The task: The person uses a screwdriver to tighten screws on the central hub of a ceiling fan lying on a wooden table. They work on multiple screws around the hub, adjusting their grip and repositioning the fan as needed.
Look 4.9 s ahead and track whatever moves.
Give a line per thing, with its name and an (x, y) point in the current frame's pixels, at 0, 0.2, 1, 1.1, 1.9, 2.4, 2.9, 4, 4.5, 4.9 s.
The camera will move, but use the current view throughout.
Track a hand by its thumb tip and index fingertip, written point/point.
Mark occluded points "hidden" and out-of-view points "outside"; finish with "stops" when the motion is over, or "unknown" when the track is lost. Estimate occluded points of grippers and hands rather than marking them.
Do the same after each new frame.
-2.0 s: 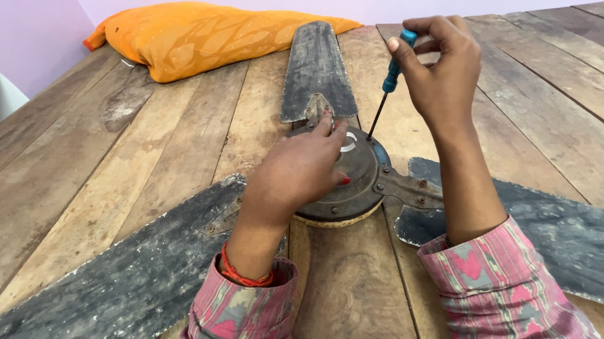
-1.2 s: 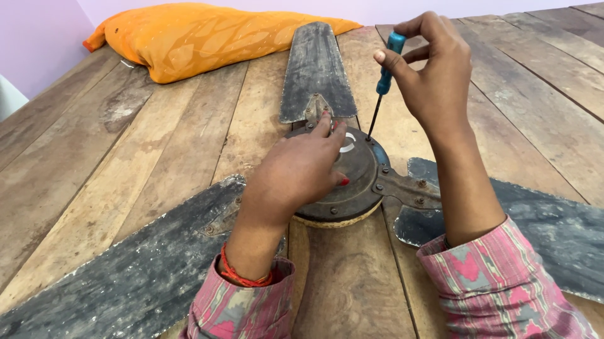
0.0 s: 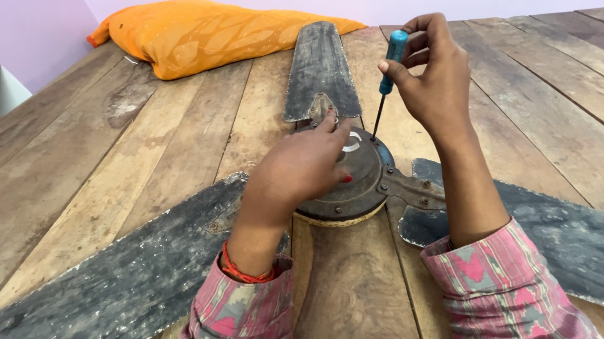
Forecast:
blue-handled screwdriver: (386, 85) (386, 84) (293, 71) (265, 71) (264, 87) (263, 87) (268, 86) (259, 85) (253, 80) (267, 94)
left hand: (342, 176)/(348, 115) (338, 155)/(342, 104) (301, 76)/(289, 47) (273, 76)/(265, 62) (270, 90)/(264, 89) (271, 88)/(261, 82) (273, 89)/(255, 64) (259, 70)/(238, 49) (262, 63)/(243, 30) (257, 60)/(248, 29)
right hand: (378, 62)/(407, 32) (378, 60)/(400, 29) (345, 75)/(370, 41) (353, 72)/(379, 39) (347, 66)/(364, 51) (349, 68)/(364, 54) (348, 70)/(361, 55) (347, 73)/(358, 66) stops

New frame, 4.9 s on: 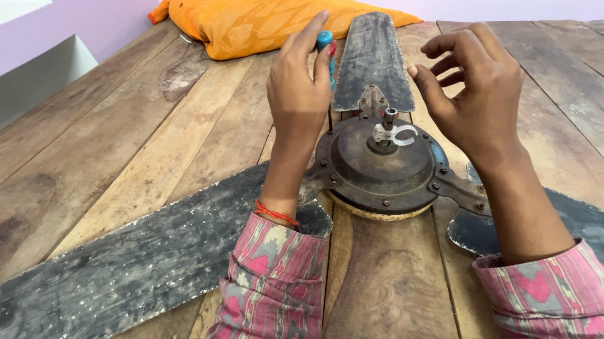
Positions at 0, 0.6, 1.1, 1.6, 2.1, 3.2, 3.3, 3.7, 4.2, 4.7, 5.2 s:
left hand: (327, 45)/(322, 13) (317, 37)/(322, 19) (322, 39)/(325, 25) (323, 39)/(321, 17) (324, 36)/(325, 22) (332, 46)/(328, 36) (328, 43)/(324, 27) (326, 39)/(319, 29) (322, 41)/(321, 25) (320, 37)/(317, 32) (322, 41)/(315, 30)
right hand: (419, 64)/(430, 59) (420, 65)/(429, 61) (420, 67)/(430, 63) (418, 67)/(428, 63) (415, 69)/(428, 58) (408, 68)/(425, 52) (408, 70)/(425, 52) (407, 69)/(424, 52) (410, 72)/(425, 59) stops

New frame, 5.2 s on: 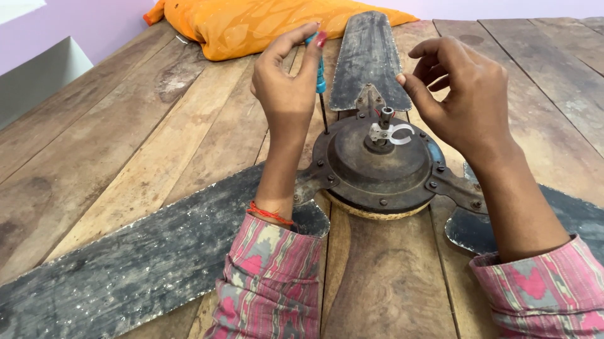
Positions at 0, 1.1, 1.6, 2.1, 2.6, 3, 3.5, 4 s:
blue-handled screwdriver: (321, 83) (341, 228) (341, 228) (399, 240) (379, 220) (383, 223) (416, 212) (414, 225)
left hand: (320, 40)/(313, 29) (331, 49)/(332, 60) (331, 48)/(331, 57) (341, 35)/(338, 43) (377, 29)/(369, 38) (386, 29)/(378, 34) (392, 34)/(385, 40) (398, 35)/(394, 37)
right hand: (406, 74)/(419, 65) (397, 75)/(413, 65) (393, 85)/(406, 71) (380, 218)/(397, 213) (412, 242)/(419, 252) (417, 243)/(410, 201) (397, 239)/(377, 208) (385, 251)/(378, 238)

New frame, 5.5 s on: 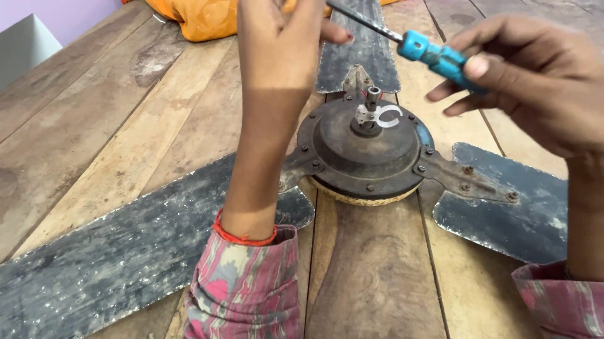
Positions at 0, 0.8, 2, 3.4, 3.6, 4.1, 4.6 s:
blue-handled screwdriver: (413, 46) (491, 59) (481, 69) (488, 75) (502, 63) (503, 57) (494, 58)
left hand: outside (434, 117)/(423, 110) (442, 121)/(441, 106) (492, 55)/(482, 39) (498, 53)/(489, 42) (504, 41)/outside (493, 32)/outside
right hand: (479, 64)/(459, 51) (514, 26)/outside (479, 49)/outside (505, 23)/(514, 6) (526, 17)/outside (521, 20)/(520, 1) (488, 17)/(504, 5)

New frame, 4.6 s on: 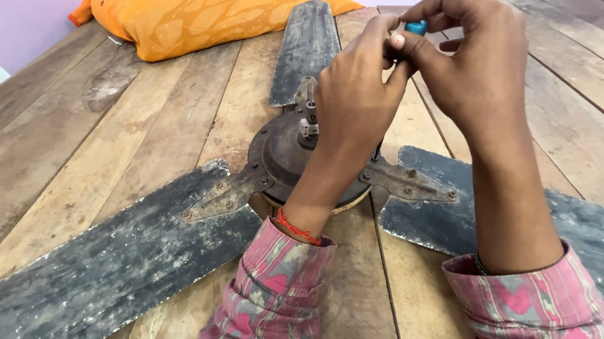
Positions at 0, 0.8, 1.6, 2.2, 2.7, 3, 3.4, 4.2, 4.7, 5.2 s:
blue-handled screwdriver: (399, 80) (394, 79) (396, 79) (395, 83) (395, 82) (393, 89) (398, 85) (399, 90) (397, 93) (390, 86)
left hand: (411, 50)/(397, 19) (415, 51)/(396, 18) (412, 55)/(398, 11) (412, 63)/outside (410, 67)/outside (407, 67)/outside (419, 72)/outside (402, 65)/(386, 7) (413, 64)/outside (403, 61)/outside
right hand: (405, 36)/(415, 25) (405, 26)/(404, 10) (412, 36)/(408, 14) (397, 41)/(416, 18) (394, 43)/(415, 11) (408, 36)/(388, 16) (414, 40)/(403, 20) (396, 45)/(412, 26) (408, 45)/(392, 20) (390, 46)/(381, 14)

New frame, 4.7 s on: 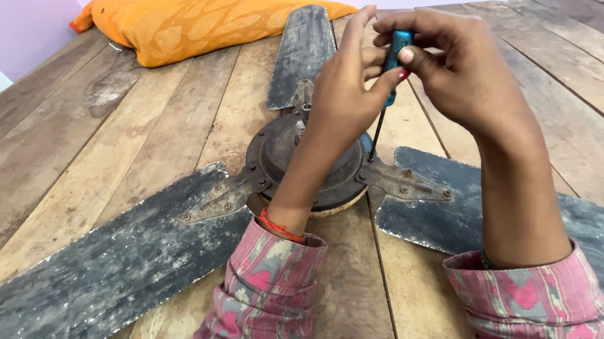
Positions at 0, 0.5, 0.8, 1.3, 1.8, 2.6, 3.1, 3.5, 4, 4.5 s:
left hand: (404, 68)/(374, 4) (394, 64)/outside (391, 66)/outside (397, 73)/(374, 13) (396, 67)/(381, 16) (405, 77)/(394, 37) (404, 75)/(400, 52) (415, 75)/(388, 51) (391, 72)/(384, 62) (384, 81)/(334, 13)
right hand: (398, 49)/(381, 26) (381, 50)/(371, 20) (382, 49)/(375, 24) (386, 52)/(410, 35) (394, 45)/(384, 25) (392, 48)/(386, 25) (395, 45)/(389, 21) (387, 46)/(398, 27) (374, 55)/(389, 24) (385, 56)/(371, 26)

